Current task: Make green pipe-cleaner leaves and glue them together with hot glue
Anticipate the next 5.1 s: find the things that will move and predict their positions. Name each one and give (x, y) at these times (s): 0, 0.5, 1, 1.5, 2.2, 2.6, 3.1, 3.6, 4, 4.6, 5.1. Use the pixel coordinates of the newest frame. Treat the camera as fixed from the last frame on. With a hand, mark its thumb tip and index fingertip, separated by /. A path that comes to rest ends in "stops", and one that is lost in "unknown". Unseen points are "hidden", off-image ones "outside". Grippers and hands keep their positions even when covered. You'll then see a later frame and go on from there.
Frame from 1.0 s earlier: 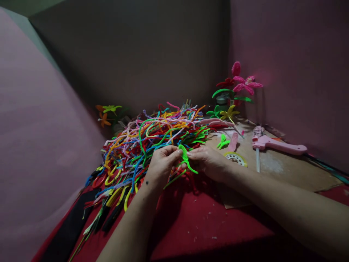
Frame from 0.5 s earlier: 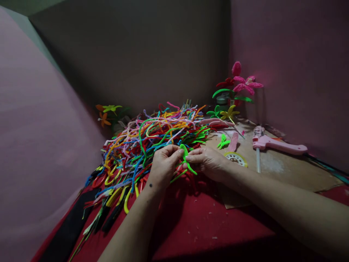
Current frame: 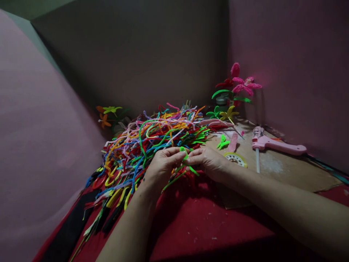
green pipe-cleaner leaf: (186, 156) (183, 153) (185, 154) (188, 147) (191, 145) (196, 141) (193, 144) (191, 146) (191, 148) (189, 152) (188, 153)
red-handled scissors: hidden hidden (147, 187) (147, 187) (147, 187) (147, 187) (147, 187) (147, 187) (147, 187) (134, 200) (138, 216)
left hand: (187, 155)/(188, 155) (189, 156)/(185, 162) (187, 154)/(188, 155) (184, 149)/(183, 151) (199, 158)/(199, 157) (206, 160)/(203, 162) (190, 155)/(190, 157) (161, 150)/(161, 155) (142, 190)/(137, 192) (138, 202)/(139, 188) (138, 213)/(137, 195)
right hand: (184, 163)/(188, 165) (184, 165)/(190, 167) (186, 164)/(192, 167) (186, 152)/(191, 157) (190, 144)/(194, 152) (193, 142)/(196, 149) (190, 146)/(197, 154) (189, 149)/(197, 157) (188, 153)/(193, 156) (186, 158)/(193, 159) (186, 160)/(193, 159)

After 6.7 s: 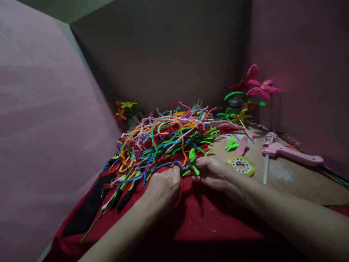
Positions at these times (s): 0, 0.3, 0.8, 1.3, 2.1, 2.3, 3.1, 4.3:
green pipe-cleaner leaf: (193, 157) (193, 155) (189, 158) (194, 150) (230, 142) stops
green pipe cleaner: (186, 173) (186, 173) (186, 173) (186, 173) (186, 173) (188, 169) (198, 152) (186, 153)
red-handled scissors: (181, 185) (155, 182) (153, 183) (152, 184) hidden hidden hidden hidden
left hand: (175, 179)/(177, 177) (151, 176)/(153, 176) (184, 161)/(186, 159) (200, 157)/(198, 161) (199, 149)/(198, 153) (192, 170)/(191, 171) (189, 167)/(186, 172) (175, 145)/(176, 147)
right hand: (194, 167)/(197, 164) (190, 160)/(193, 163) (187, 163)/(189, 165) (195, 151)/(197, 155) (191, 204)/(203, 206) (195, 163)/(209, 172) (200, 144)/(201, 146) (198, 146)/(196, 146)

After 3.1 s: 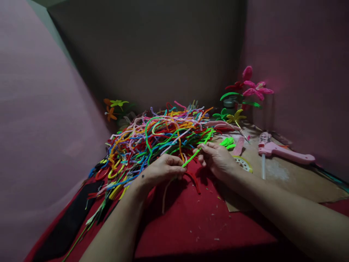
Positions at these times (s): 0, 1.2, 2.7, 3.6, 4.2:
green pipe cleaner: (195, 154) (183, 155) (186, 159) stops
left hand: (188, 171)/(185, 176) (172, 147)/(172, 149) (185, 154)/(188, 156) (186, 154)/(192, 152) (182, 151)/(185, 155)
right hand: (199, 146)/(199, 148) (197, 147)/(194, 148) (185, 167)/(187, 176) (187, 168)/(187, 177) (184, 169)/(189, 177)

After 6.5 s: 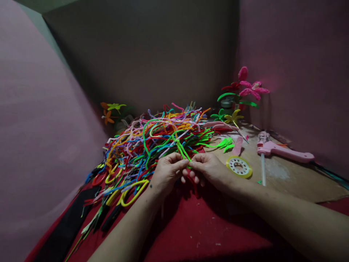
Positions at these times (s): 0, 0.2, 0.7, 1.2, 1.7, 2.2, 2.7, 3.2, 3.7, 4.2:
left hand: (190, 160)/(187, 163) (191, 163)/(190, 161) (187, 156)/(184, 156) (190, 158)/(188, 160) (189, 157)/(188, 160) (189, 158)/(187, 162) (187, 157)/(185, 162) (186, 158)/(182, 162) (187, 157)/(183, 163) (188, 159)/(181, 165)
right hand: (186, 162)/(191, 171) (186, 165)/(190, 173) (189, 162)/(190, 163) (191, 168)/(195, 166) (188, 167)/(193, 165) (190, 165)/(189, 163) (186, 167)/(189, 174) (185, 167)/(188, 172) stops

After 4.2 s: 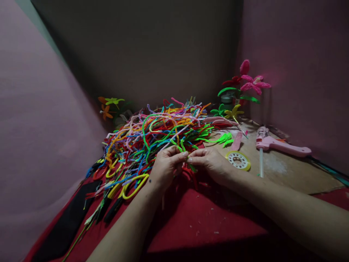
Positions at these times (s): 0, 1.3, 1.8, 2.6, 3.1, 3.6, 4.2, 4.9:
green pipe cleaner: (183, 151) (187, 156) (185, 157) (184, 153) (185, 155) (184, 158) (193, 147) (191, 152)
left hand: (188, 153)/(181, 159) (187, 158)/(191, 156) (187, 160)/(187, 161) (185, 163)/(182, 171) (180, 155)/(180, 156) (190, 153)/(190, 160) (190, 154)/(191, 158) (186, 157)/(188, 159)
right hand: (187, 161)/(189, 165) (192, 162)/(194, 164) (190, 165)/(190, 167) (192, 163)/(190, 169) (191, 156)/(189, 161) (192, 161)/(192, 167) (194, 157)/(194, 164) (191, 157)/(188, 162)

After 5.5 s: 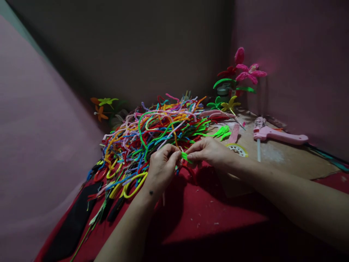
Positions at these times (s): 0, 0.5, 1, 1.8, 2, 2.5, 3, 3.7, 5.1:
green pipe cleaner: (185, 156) (185, 158) (187, 160) (187, 156) (188, 158) (189, 163) (188, 160) (191, 153) (189, 154)
left hand: (181, 152)/(182, 156) (186, 154)/(185, 158) (187, 157)/(185, 160) (190, 157)/(185, 157) (191, 155)/(187, 157) (188, 154)/(188, 160) (185, 153)/(184, 156) (189, 168)/(194, 166) (188, 164)/(188, 168)
right hand: (188, 159)/(184, 161) (186, 162)/(187, 165) (186, 163)/(187, 170) (186, 161)/(188, 164) (187, 163)/(188, 166) (185, 166)/(186, 172) (183, 163)/(188, 165) (192, 162)/(195, 160) (194, 161)/(195, 163)

